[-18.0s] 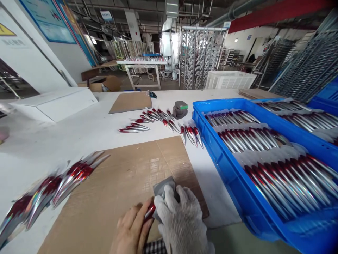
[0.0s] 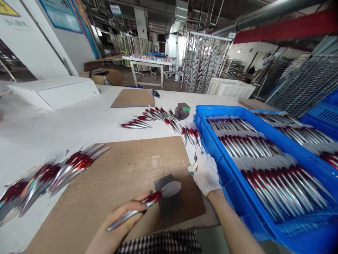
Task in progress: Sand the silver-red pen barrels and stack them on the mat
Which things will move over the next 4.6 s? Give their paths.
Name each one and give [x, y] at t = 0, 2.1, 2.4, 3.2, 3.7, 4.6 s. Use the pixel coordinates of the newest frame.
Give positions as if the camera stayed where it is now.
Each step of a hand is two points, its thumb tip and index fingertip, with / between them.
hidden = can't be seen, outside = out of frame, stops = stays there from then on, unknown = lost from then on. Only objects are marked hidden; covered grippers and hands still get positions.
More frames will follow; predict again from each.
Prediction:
silver-red barrel with clear tip: [139, 208] [137, 210] [137, 202] [86, 160] [87, 162] [88, 165]
silver-red barrel with clear tip: [133, 126] [133, 126] [133, 126] [133, 126] [133, 128] [157, 202]
teal craft knife with taped handle: [194, 167] hidden [188, 192] hidden hidden [191, 204]
left hand: [140, 213]/[144, 210] [147, 220]/[155, 213] [141, 201]/[150, 197] [89, 172]/[102, 166] [137, 126]/[133, 125] [151, 209]/[161, 193]

